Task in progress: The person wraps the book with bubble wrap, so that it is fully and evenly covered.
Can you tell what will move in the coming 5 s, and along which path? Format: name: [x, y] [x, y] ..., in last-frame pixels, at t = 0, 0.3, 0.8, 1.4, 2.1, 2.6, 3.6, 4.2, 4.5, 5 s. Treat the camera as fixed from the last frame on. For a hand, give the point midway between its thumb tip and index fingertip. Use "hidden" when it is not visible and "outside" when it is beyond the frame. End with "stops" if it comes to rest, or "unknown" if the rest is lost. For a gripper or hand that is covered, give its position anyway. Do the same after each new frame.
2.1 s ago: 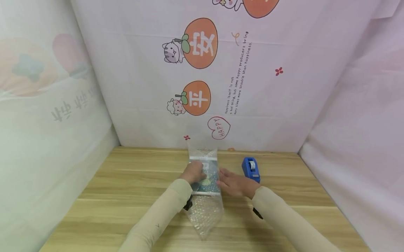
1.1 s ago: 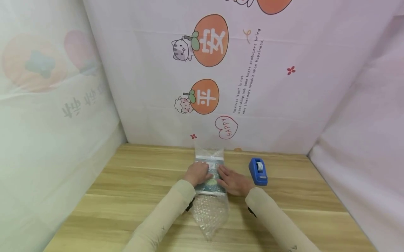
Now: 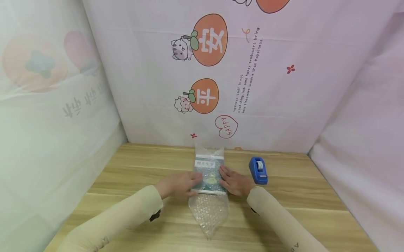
clear bubble wrap sheet: [208, 188] [209, 187] [209, 188] [208, 188] [209, 185] [209, 177] [209, 174] stops
left hand: [204, 186] [206, 198] [212, 219] [214, 224] [209, 221] [211, 199] [212, 167] [209, 166] stops

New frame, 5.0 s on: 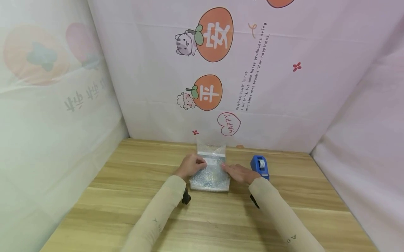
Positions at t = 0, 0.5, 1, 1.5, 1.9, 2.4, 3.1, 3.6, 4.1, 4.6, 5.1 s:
left hand: [210, 165] [210, 165] [211, 165] [208, 167] [215, 188] stops
right hand: [228, 166] [222, 173] [222, 175] [222, 175] [222, 174] [222, 174] [223, 173] [224, 172] [224, 171] [225, 167] [230, 155]

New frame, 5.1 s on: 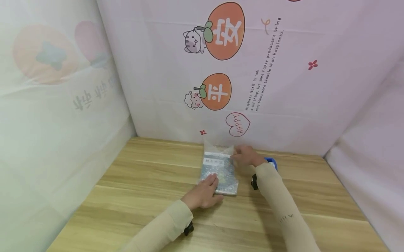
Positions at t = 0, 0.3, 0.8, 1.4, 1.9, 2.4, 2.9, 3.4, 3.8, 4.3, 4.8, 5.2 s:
right hand: [238, 157] [237, 148] [237, 147] [233, 143] [226, 141] [223, 142] [225, 148] [225, 157] [225, 164] [224, 169] [224, 172] [227, 176]

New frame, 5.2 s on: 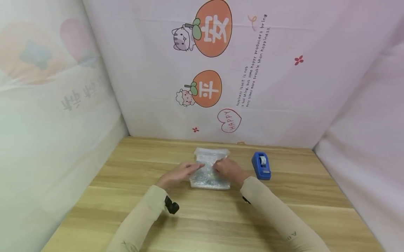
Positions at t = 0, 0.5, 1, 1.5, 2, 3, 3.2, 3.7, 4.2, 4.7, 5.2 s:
right hand: [220, 172] [214, 175] [214, 174] [220, 167] [247, 161] [272, 169] [272, 170] [270, 171] [271, 174] [272, 173] [273, 169]

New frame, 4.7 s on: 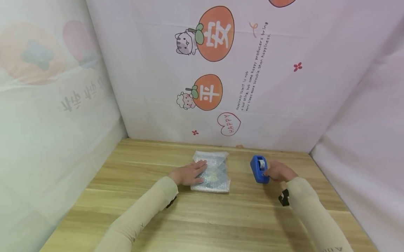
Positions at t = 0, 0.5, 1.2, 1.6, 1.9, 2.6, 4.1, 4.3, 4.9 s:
piece of clear tape: hidden [264, 172] [265, 174] [265, 176] [266, 176] [266, 180] [265, 183] [259, 183] [224, 172]
right hand: [271, 176] [271, 172] [272, 177] [273, 180] [273, 181] [272, 188] [271, 186] [264, 183] [229, 171]

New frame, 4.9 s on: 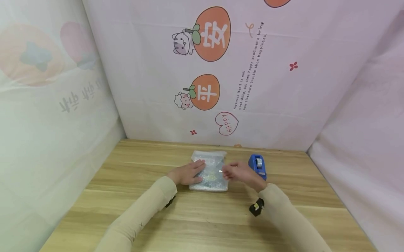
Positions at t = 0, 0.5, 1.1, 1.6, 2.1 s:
piece of clear tape: [222, 171] [212, 167] [209, 169] stops
right hand: [227, 170] [215, 168] [212, 171] stops

